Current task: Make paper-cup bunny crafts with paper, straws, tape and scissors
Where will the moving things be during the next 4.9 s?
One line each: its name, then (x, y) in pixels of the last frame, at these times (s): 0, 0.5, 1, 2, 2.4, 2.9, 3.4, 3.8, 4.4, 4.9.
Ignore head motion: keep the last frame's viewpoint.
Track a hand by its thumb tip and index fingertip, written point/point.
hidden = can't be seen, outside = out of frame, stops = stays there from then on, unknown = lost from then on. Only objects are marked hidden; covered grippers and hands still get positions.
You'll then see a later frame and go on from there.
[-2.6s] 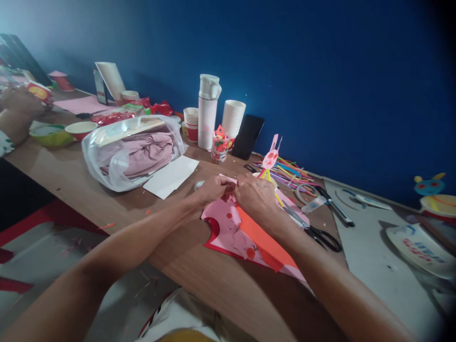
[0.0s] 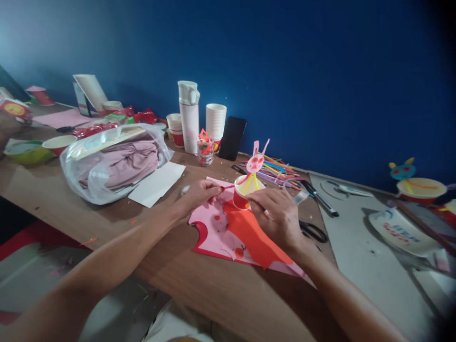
left hand: (224, 189)/(223, 194) (223, 191)/(221, 196) (224, 194)/(226, 196) (225, 194)/(225, 197) (224, 194)/(225, 198) (225, 193)/(227, 197) (223, 197)/(227, 198) (224, 198)/(228, 197) (223, 199)/(227, 199) (221, 201)/(227, 201)
right hand: (253, 202)/(247, 200) (234, 197)/(227, 193) (236, 197)/(229, 194) (235, 197)/(227, 195) (235, 196)/(228, 193) (235, 196)/(229, 193) (234, 194)/(230, 194) stops

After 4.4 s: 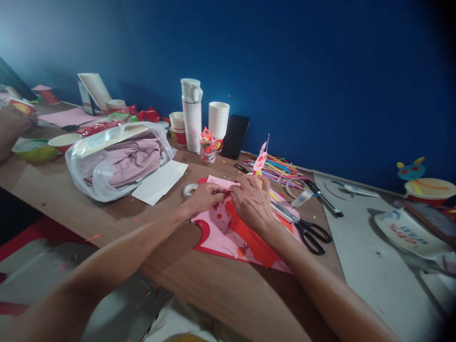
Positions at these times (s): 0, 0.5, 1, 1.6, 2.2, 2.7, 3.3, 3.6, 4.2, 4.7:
paper-cup bunny with pink head: (254, 181) (254, 181) (256, 181) (247, 187) stops
small orange-red paper circle: (241, 251) (241, 251) (241, 251) (241, 251) (241, 251) (241, 251) (241, 251) (241, 251) (241, 251) (254, 231)
left hand: (225, 197)/(229, 198) (223, 200)/(229, 200) (218, 197)/(227, 197) (218, 191)/(225, 192) (266, 239)/(273, 229) (255, 218)/(258, 208) (258, 220)/(260, 215) (249, 209)/(247, 214) (247, 210)/(248, 213) (248, 217)/(252, 213)
right hand: (235, 191)/(233, 192) (235, 192)/(231, 192) (233, 195)/(228, 191) (281, 197)/(274, 187) (277, 200)/(270, 192) (264, 202)/(256, 197) (278, 197)/(272, 193) (258, 232)/(252, 238) (243, 253)/(241, 247) (252, 247)/(246, 254)

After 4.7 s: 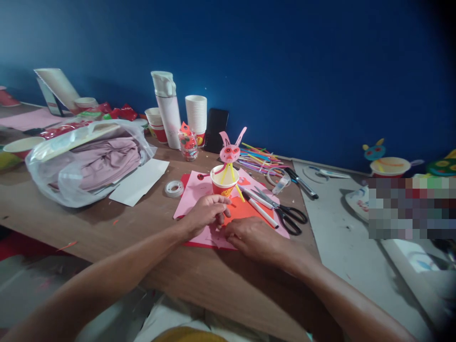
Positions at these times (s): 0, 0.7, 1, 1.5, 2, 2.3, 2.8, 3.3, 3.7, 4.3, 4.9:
small orange-red paper circle: (235, 221) (249, 197) (247, 196) hidden hidden hidden hidden hidden hidden hidden hidden
left hand: (227, 208)/(231, 204) (241, 206)/(243, 200) (243, 207)/(246, 204) (245, 207)/(250, 203) (246, 204)/(250, 203) (245, 204)/(250, 204) (244, 204)/(248, 204) (244, 206)/(246, 205) (245, 206)/(245, 203) (243, 207)/(245, 204) (232, 214)/(238, 213)
right hand: (232, 236)/(228, 244) (255, 195)/(253, 199) (255, 196)/(250, 199) (251, 195)/(247, 198) (251, 196)/(246, 198) (250, 197)/(245, 198) (249, 197)/(244, 196) (249, 199)/(244, 199) stops

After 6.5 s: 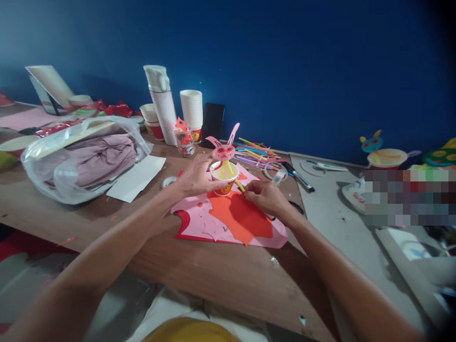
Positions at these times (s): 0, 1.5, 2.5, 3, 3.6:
paper-cup bunny with pink head: (224, 176) (221, 176) (204, 158) (196, 150) (209, 141)
small orange-red paper circle: hidden hidden hidden (219, 161) (233, 150)
right hand: (248, 193)/(246, 195) (244, 192)/(242, 193) (244, 185)/(242, 190) (230, 205)/(228, 209) (205, 242)/(212, 244)

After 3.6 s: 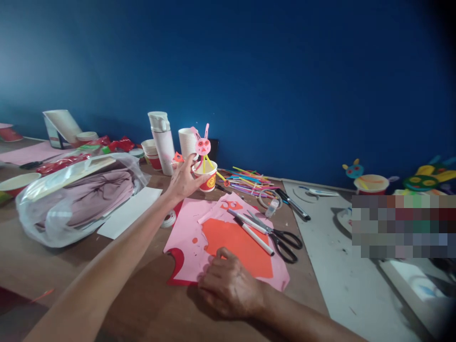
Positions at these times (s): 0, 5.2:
paper-cup bunny with pink head: (205, 175) (294, 175)
small orange-red paper circle: (227, 183) (311, 189)
left hand: (209, 176)/(199, 155) (303, 177)/(295, 170)

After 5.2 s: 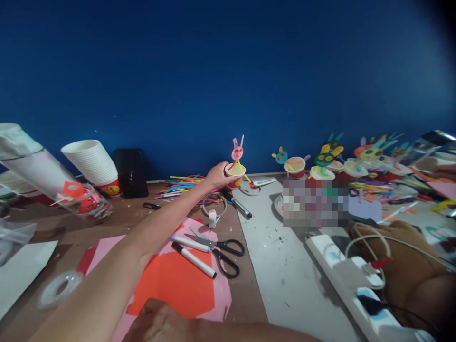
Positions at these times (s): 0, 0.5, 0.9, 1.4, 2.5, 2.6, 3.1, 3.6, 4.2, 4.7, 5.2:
pink paper scrap with cut-out holes: hidden (169, 229) (169, 229) (169, 229) (169, 229) (169, 229) (169, 229) (167, 229) (122, 215) (81, 202) hidden
left hand: (239, 177)/(233, 170) (224, 178)/(220, 162) (150, 218)/(159, 209) (79, 278)/(92, 271) (128, 271)/(136, 267) (130, 271)/(136, 267) (136, 262)/(138, 264) (164, 231)/(162, 236) unknown

